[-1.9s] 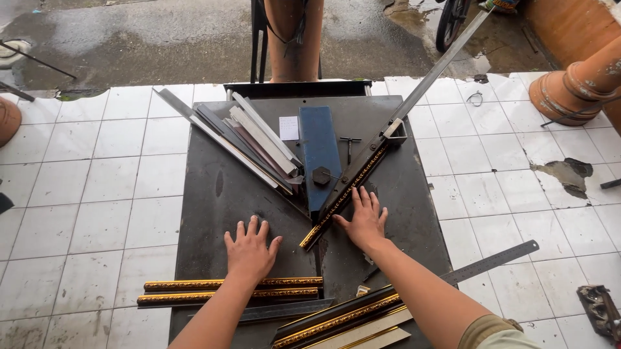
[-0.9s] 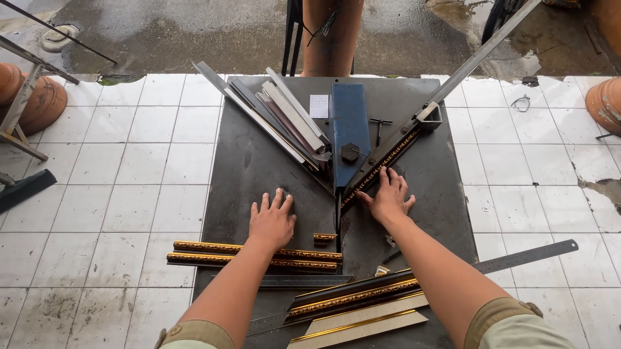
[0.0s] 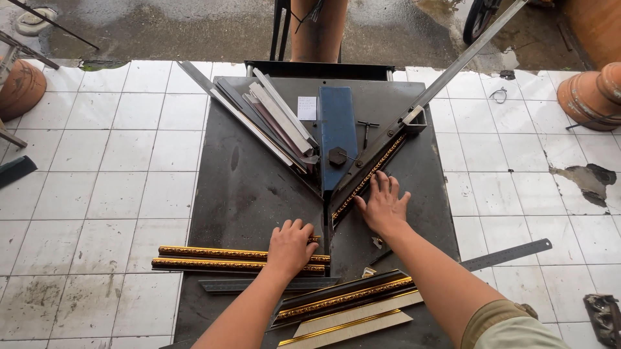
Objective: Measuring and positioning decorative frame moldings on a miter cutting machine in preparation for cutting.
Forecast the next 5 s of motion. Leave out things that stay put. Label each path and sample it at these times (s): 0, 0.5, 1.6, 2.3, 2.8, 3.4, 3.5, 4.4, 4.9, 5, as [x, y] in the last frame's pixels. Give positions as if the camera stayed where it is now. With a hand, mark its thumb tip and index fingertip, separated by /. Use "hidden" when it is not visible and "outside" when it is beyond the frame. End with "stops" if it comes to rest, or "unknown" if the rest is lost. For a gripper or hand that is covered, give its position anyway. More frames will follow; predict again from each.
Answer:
black and gold frame molding: [369, 178] [379, 218] [351, 315] stops
black and gold frame molding: [243, 254] [243, 254] [243, 254] [260, 222] [276, 192] [276, 166] [277, 166] [280, 157] stops
short gold molding offcut: [313, 239] hidden [332, 283] [350, 299] stops
left hand: [315, 247]/[308, 238] [293, 246]/[288, 242] [322, 276]/[336, 284] [288, 243]/[295, 243] [293, 245]/[293, 216] [300, 221]/[294, 188] [300, 220]/[294, 187] [294, 208]/[298, 180] [293, 205]/[297, 175] [292, 210]/[297, 180]
right hand: [357, 197]/[373, 178] [380, 217]/[380, 212] [325, 288]/[325, 274] [346, 280]/[349, 283] [351, 240]/[352, 226] [357, 223]/[365, 193] [356, 222]/[365, 192] [354, 209]/[363, 180] stops

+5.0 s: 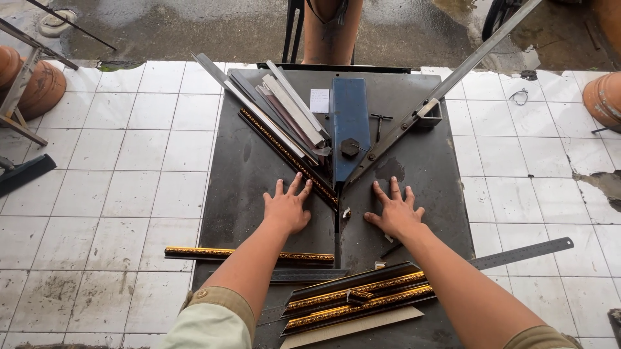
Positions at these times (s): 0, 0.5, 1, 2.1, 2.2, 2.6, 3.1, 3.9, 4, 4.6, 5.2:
black and gold frame molding: [288, 159] [288, 171] [283, 206] [368, 229] [372, 227] [375, 194] [373, 192] [367, 189] [367, 187] [371, 184] [371, 170]
left hand: [304, 215]/[309, 184] [309, 231]/[309, 196] [313, 243]/[311, 227] [350, 252]/[342, 241] [361, 251]/[350, 240] [297, 222]/[281, 192] unknown
right hand: [366, 214]/[376, 184] [368, 228]/[371, 202] [361, 250]/[370, 264] [366, 221]/[367, 229] [371, 218]/[373, 228] [384, 200]/[400, 188] [375, 197]/[368, 182] [371, 210]/[377, 184] [370, 207]/[376, 181] [364, 198]/[385, 174] [361, 184]/[384, 160]

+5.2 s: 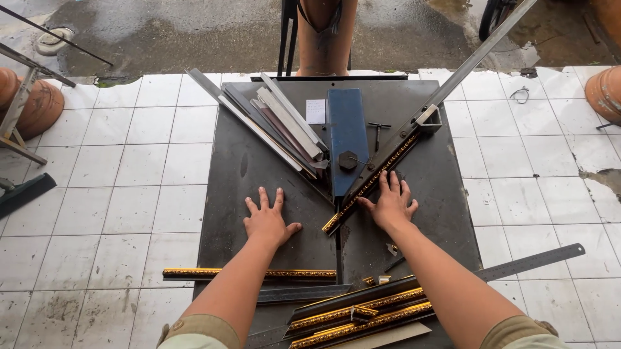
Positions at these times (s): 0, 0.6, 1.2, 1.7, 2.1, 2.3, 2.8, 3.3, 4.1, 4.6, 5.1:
black and gold frame molding: [371, 184] [379, 178] [382, 204] [400, 262] [365, 338] [356, 341] [356, 341] [361, 334] stops
small molding chip: [384, 279] [384, 279] [384, 279] [384, 279] [384, 279] [384, 279] [384, 279] [384, 279] [385, 297] hidden hidden
left hand: [298, 226]/[277, 192] [299, 227]/[278, 192] [298, 248]/[278, 216] [351, 309]/[347, 277] [319, 341]/[321, 333] [309, 343]/[311, 333] [331, 293]/[329, 275] [354, 297]/[361, 290] [360, 301]/[367, 303] [369, 291]/[369, 291] [467, 235]/[447, 250]
right hand: [361, 199]/[384, 173] [362, 199]/[385, 173] [368, 225]/[380, 197] [378, 268]/[373, 262] [359, 332]/[357, 327] outside/[353, 333] outside/[348, 334] [390, 274]/[395, 262] [388, 301]/[381, 305] [409, 238]/[406, 252] [445, 236]/[427, 241]

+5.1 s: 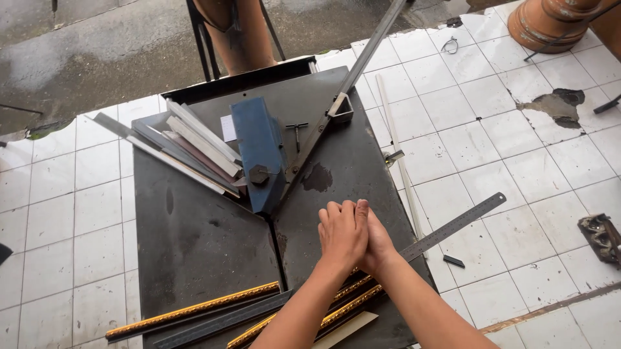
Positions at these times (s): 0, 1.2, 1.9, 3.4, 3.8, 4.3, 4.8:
black and gold frame molding: [194, 311] hidden hidden [196, 307] [205, 246] [216, 215] [211, 198]
long thin white strip: [399, 155] [399, 155] [397, 126] hidden hidden hidden hidden
left hand: [363, 201]/[358, 218] [411, 171]/[401, 164] [408, 163]/[399, 161] [216, 344]/[220, 332] [217, 335]/[219, 322] [260, 276]/[253, 242] [259, 258]/[246, 218]
right hand: [359, 204]/[344, 214] [380, 169]/[381, 162] [415, 109]/[411, 124] [264, 288]/[269, 280] [268, 261]/[280, 258] [302, 231]/[319, 204] [308, 228]/[325, 201]

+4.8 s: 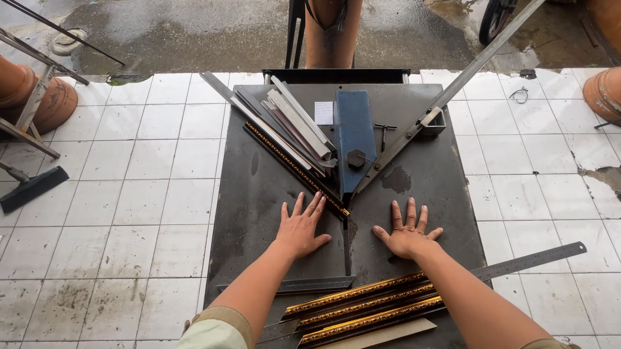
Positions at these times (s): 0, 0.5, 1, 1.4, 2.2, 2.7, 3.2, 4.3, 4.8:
black and gold frame molding: [296, 171] [297, 169] [297, 170] [296, 172] [301, 172] [300, 164] [299, 156] [286, 216] [367, 207]
left hand: [329, 239]/[324, 198] [329, 242]/[319, 196] [326, 243]/[316, 189] [326, 250]/[315, 194] [326, 250]/[320, 194] [325, 239]/[320, 186] [327, 231]/[320, 178] [320, 241]/[314, 226] [314, 242]/[310, 226]
right hand: [376, 225]/[395, 205] [377, 224]/[396, 205] [377, 225]/[396, 204] [377, 225]/[396, 204] [378, 226]/[396, 204] [376, 216]/[394, 196] [375, 208]/[393, 188] [351, 251]/[352, 231] [419, 192]/[439, 170]

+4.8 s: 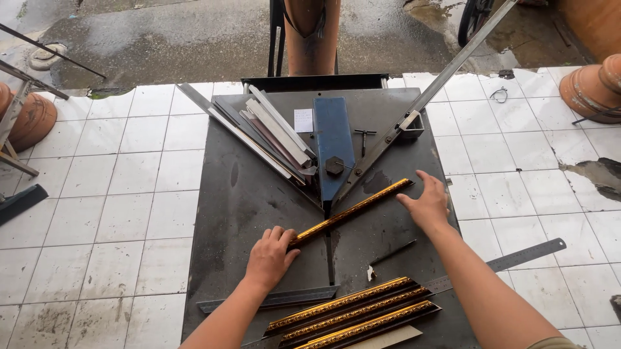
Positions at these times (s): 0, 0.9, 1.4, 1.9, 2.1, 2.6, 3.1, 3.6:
black and gold frame molding: [349, 213] [354, 193] [358, 187] [359, 187] [359, 179] [363, 165] [364, 176] [361, 204]
short gold molding offcut: hidden hidden hidden hidden hidden [315, 238] [315, 238] [298, 256]
left hand: [297, 252]/[293, 236] [289, 223]/[274, 201] [289, 223]/[274, 201] [289, 223]/[276, 202] [289, 215]/[275, 195] [288, 205]/[275, 186] [294, 220]/[284, 203] [308, 261]/[299, 261]
right hand: [400, 196]/[419, 173] [356, 193]/[371, 175] [353, 194]/[375, 169] [354, 195]/[376, 170] [354, 189]/[376, 163] [352, 179]/[374, 154] [354, 190]/[376, 165] [360, 226]/[371, 219]

